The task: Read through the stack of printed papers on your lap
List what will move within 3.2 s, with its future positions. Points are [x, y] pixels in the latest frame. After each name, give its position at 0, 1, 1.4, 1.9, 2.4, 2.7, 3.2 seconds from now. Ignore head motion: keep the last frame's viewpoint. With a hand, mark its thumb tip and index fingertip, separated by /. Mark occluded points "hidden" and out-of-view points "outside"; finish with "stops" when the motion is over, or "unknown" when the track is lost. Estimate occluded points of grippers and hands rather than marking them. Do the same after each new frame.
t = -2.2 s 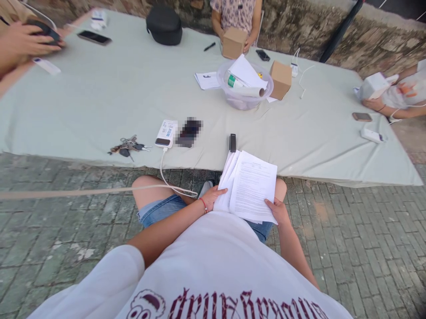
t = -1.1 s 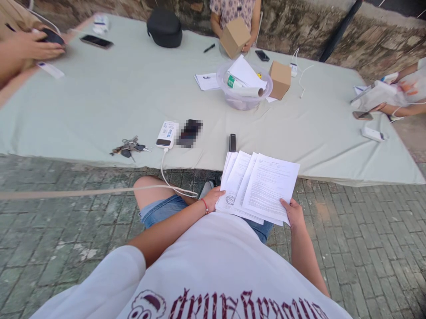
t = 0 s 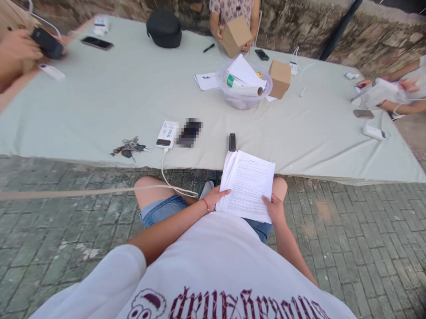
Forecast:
stack of white printed papers: [248, 186] [262, 172] [263, 137] [259, 146] [254, 153] [253, 156] [249, 147]
left hand: [232, 191]/[233, 189] [241, 192]/[242, 185] [238, 150]/[235, 142] [240, 157]/[237, 144] [234, 161]/[232, 152] [233, 163]/[231, 155] [231, 165]/[229, 161]
right hand: [264, 196]/[264, 192] [270, 190]/[274, 179] [265, 154]/[269, 145] [257, 157]/[262, 143] [255, 162]/[258, 150] [251, 163]/[255, 152] [248, 164]/[254, 152]

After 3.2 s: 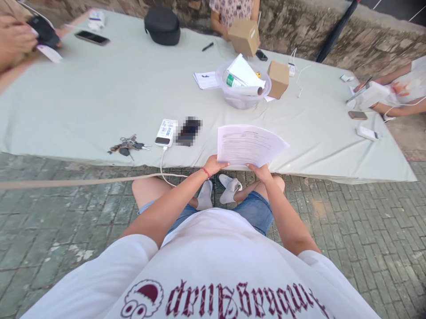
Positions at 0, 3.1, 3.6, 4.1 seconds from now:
stack of white printed papers: [249, 146] [246, 181] stops
right hand: [247, 164]/[253, 152] [264, 183]/[261, 186] [264, 184]/[260, 187] [256, 162]/[253, 155]

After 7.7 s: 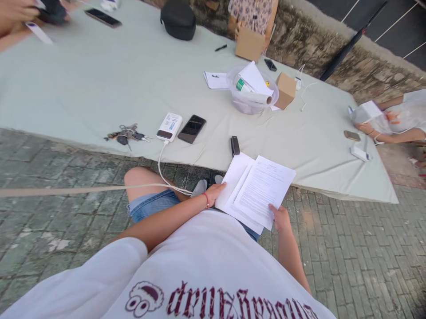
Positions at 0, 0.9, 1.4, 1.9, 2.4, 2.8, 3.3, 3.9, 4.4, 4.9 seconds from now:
stack of white printed papers: [256, 192] [257, 168] [245, 187] [269, 177] [250, 151] [251, 146] [253, 154] [239, 178] [237, 177] [247, 186]
left hand: [231, 181]/[230, 187] [236, 162]/[237, 171] [227, 181]/[223, 177] [245, 187]/[244, 179] [238, 157]/[237, 147] [237, 162]/[235, 151] unknown

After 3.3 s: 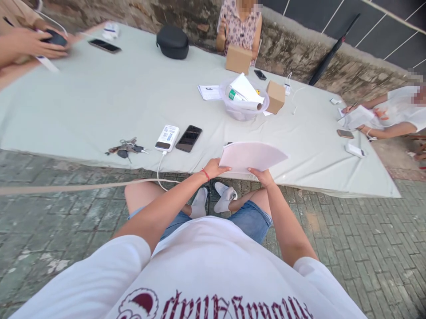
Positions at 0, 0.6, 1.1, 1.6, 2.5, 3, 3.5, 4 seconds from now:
stack of white printed papers: [250, 157] [238, 181] [236, 181] [246, 188] [246, 199] [245, 203] [245, 199] [241, 196]
right hand: [249, 168]/[253, 158] [252, 188]/[248, 188] [260, 182]/[256, 180] [259, 161]/[255, 155] [248, 166]/[242, 161] [248, 169]/[239, 163] [248, 164]/[244, 167] [242, 163]/[241, 167]

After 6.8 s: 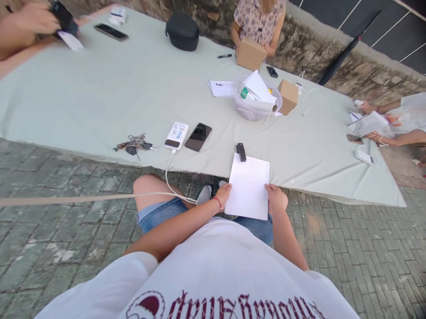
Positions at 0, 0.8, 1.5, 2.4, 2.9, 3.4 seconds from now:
stack of white printed papers: [248, 187] [248, 186] [250, 192] [251, 194] [266, 175] [290, 151]
left hand: [233, 183]/[234, 187] [233, 184]/[235, 188] [232, 176]/[231, 182] [232, 171]/[233, 175] [249, 155]/[251, 154] [266, 140]/[266, 135]
right hand: [263, 185]/[260, 186] [266, 184]/[261, 184] [267, 187]/[263, 186] [269, 190]/[264, 189] [285, 182]/[280, 176] [300, 164]/[297, 154]

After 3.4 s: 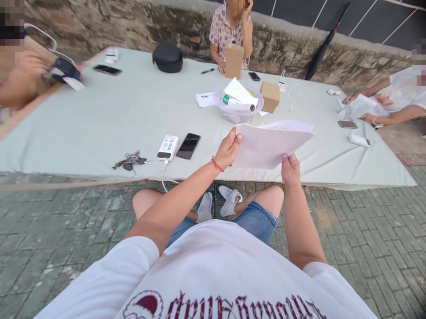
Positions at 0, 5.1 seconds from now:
stack of white printed papers: [270, 144] [234, 195]
right hand: [283, 156]/[281, 147] [248, 164]/[248, 156]

